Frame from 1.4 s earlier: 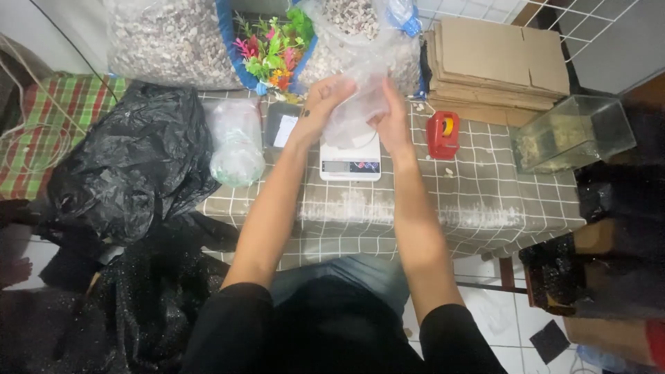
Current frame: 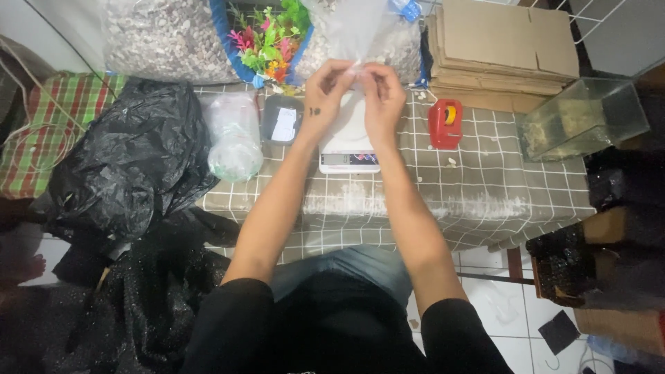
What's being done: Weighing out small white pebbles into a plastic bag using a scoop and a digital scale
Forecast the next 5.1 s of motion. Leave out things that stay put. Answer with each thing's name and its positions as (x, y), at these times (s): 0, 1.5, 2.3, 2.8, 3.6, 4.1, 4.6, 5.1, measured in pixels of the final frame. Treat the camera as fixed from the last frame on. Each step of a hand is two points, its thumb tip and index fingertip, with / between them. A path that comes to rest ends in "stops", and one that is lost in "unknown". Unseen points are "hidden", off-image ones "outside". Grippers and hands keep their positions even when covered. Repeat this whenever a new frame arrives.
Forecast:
small clear plastic bag: (356, 42) (343, 60) (357, 64) (361, 70) (362, 78) (349, 79) (346, 77) (353, 79)
left hand: (353, 72)/(357, 68) (314, 76)/(320, 55) (343, 77)/(346, 51) (353, 76)/(352, 65) (355, 86)/(353, 62) (340, 79)/(348, 60) (330, 73)/(330, 59) (350, 81)/(346, 63)
right hand: (364, 73)/(363, 70) (330, 91)/(345, 75) (355, 78)/(361, 69) (373, 69)/(378, 62) (375, 70)/(383, 65) (357, 79)/(361, 72) (346, 84)/(366, 59) (368, 78)/(370, 65)

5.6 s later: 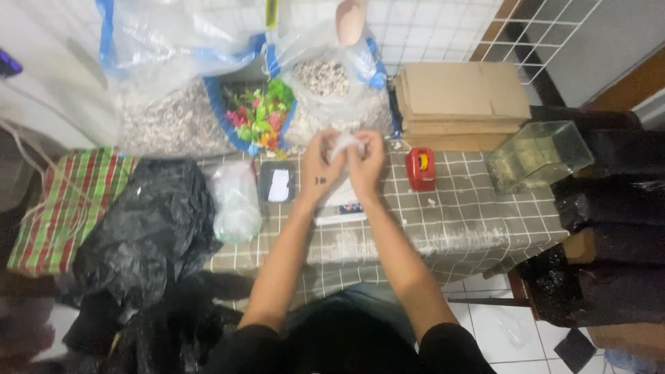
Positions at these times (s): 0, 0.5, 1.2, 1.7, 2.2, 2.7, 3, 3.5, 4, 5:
small clear plastic bag: (345, 144) (320, 118) (305, 79) (299, 60) (319, 63) (322, 83) (324, 79) (296, 73) (304, 70) (310, 70)
pale pink plastic scoop: (350, 21) (350, 21) (354, 4) (362, 31) (355, 78) (346, 84) (339, 85) (369, 98) (361, 66) (363, 73)
left hand: (343, 149)/(337, 133) (308, 115)/(312, 120) (287, 53)/(290, 63) (286, 59)/(298, 52) (315, 71)/(316, 55) (313, 90)/(326, 83) (318, 92)/(324, 70) (279, 73)/(288, 68) (303, 70)/(301, 56) (298, 65)/(304, 58)
right hand: (352, 147)/(357, 134) (321, 134)/(329, 100) outside outside (324, 66)/(333, 43) (333, 79)/(336, 70) (323, 82)/(328, 63) (357, 36)/(357, 34) (365, 38)/(360, 35) (392, 42)/(377, 54)

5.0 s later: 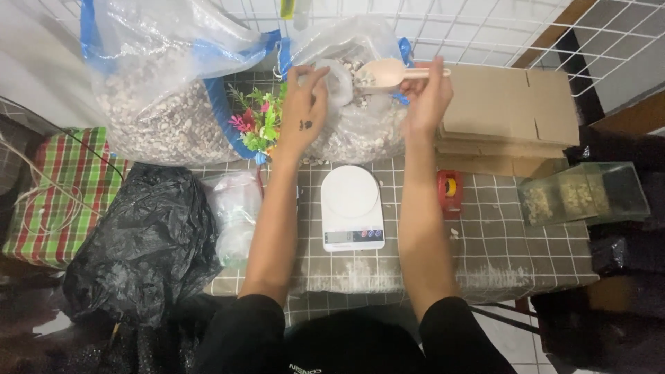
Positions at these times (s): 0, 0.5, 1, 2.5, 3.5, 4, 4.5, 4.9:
small clear plastic bag: (335, 85) (332, 86) (323, 81) (325, 85) (327, 81) (329, 83) (327, 86) (321, 83)
pale pink plastic scoop: (391, 73) (357, 76) (377, 75) (366, 70) (369, 87) (388, 68) (361, 69) (380, 66)
left hand: (321, 81)/(328, 69) (337, 88)/(330, 70) (311, 87)/(313, 67) (324, 86)/(322, 63) (314, 84)/(310, 60) (314, 85)/(322, 68) (321, 88)/(323, 69) (301, 91)/(307, 66)
right hand: (439, 59)/(417, 68) (370, 65)/(363, 65) (396, 62)/(391, 61) (404, 57)/(390, 60) (396, 68)/(378, 78) (432, 57)/(412, 65) (383, 62)/(374, 62) (394, 65)/(386, 57)

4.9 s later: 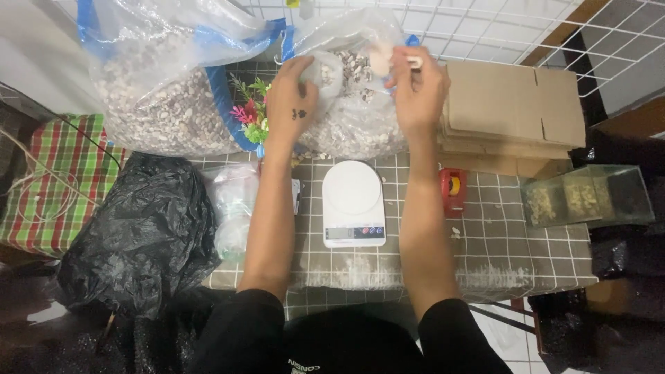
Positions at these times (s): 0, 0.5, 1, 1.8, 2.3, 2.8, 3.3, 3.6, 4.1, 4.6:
small clear plastic bag: (326, 76) (315, 78) (319, 79) (329, 79) (327, 78) (325, 73) (337, 83) (337, 87) (331, 94) (321, 108)
pale pink plastic scoop: (388, 60) (368, 81) (373, 84) (393, 59) (375, 71) (373, 89) (370, 83) (390, 73) (380, 64) (348, 71)
left hand: (305, 84)/(312, 57) (302, 75)/(305, 64) (312, 78)/(311, 65) (320, 77)/(322, 60) (314, 77)/(314, 62) (329, 96)/(350, 74) (366, 119)/(355, 109) (360, 112)/(343, 119) (331, 90)/(331, 76) (314, 94)/(316, 73)
right hand: (402, 59)/(394, 50) (369, 71)/(368, 85) (400, 61)/(384, 79) (442, 47)/(413, 58) (388, 54)/(383, 64) (388, 58)/(393, 88) (389, 59)/(384, 67) (401, 54)/(402, 60) (393, 56)/(391, 55) (375, 62)/(370, 56)

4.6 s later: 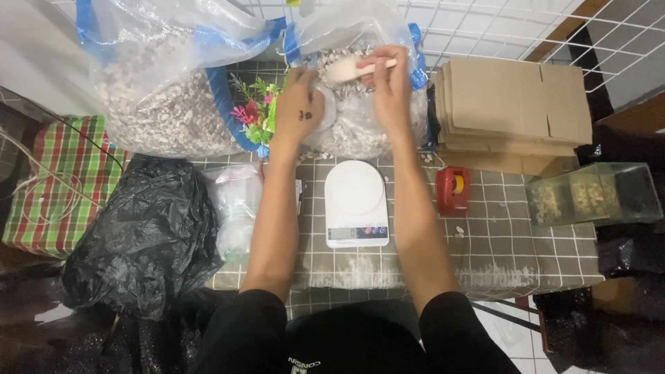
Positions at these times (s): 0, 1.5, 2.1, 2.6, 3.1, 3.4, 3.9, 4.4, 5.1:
small clear plastic bag: (324, 106) (330, 90) (335, 81) (330, 78) (337, 77) (333, 90) (324, 98) (329, 90) (333, 68)
pale pink plastic scoop: (351, 69) (380, 81) (409, 61) (357, 72) (387, 73) (385, 71) (375, 68) (379, 82) (396, 59)
left hand: (317, 92)/(319, 71) (315, 76)/(330, 80) (328, 81)/(339, 57) (325, 84)/(325, 48) (350, 95)/(367, 76) (340, 105)/(337, 117) (313, 97)/(335, 81) (308, 75)/(320, 81) (327, 77)/(332, 46)
right hand: (379, 59)/(374, 53) (413, 54)/(411, 62) (463, 47)/(458, 47) (363, 69)/(364, 57) (411, 52)/(418, 36) (405, 56)/(406, 50) (395, 57)/(397, 53) (407, 60)/(407, 58) (438, 51)/(442, 42)

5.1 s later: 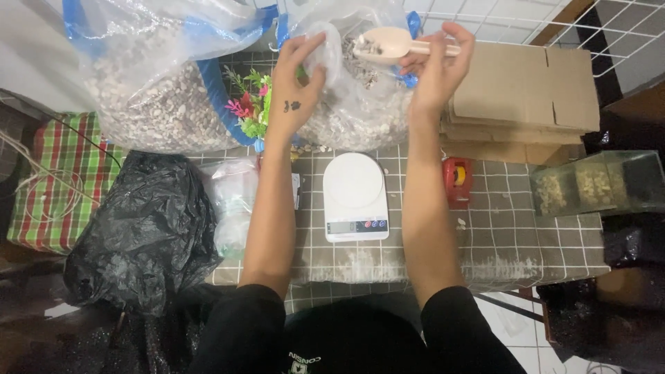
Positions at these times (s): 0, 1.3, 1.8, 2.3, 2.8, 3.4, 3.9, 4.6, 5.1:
small clear plastic bag: (326, 57) (335, 63) (324, 71) (309, 62) (304, 62) (298, 64) (299, 62) (301, 60) hidden
pale pink plastic scoop: (393, 46) (387, 46) (363, 74) (372, 66) (383, 55) (352, 71) (356, 48) (356, 55) (352, 48)
left hand: (320, 66)/(325, 34) (316, 54)/(320, 46) (310, 69)/(322, 35) (326, 91)/(336, 93) (347, 100)/(339, 105) (348, 88)/(345, 99) (348, 81)/(344, 89) (351, 99)/(351, 85) (342, 88)/(348, 83)
right hand: (437, 35)/(440, 26) (410, 31)/(418, 9) (382, 43)/(377, 37) (396, 39)/(400, 24) (405, 34)/(407, 32) (341, 47)/(345, 49) (359, 16)/(369, 10) (359, 15)/outside (348, 28)/(355, 24)

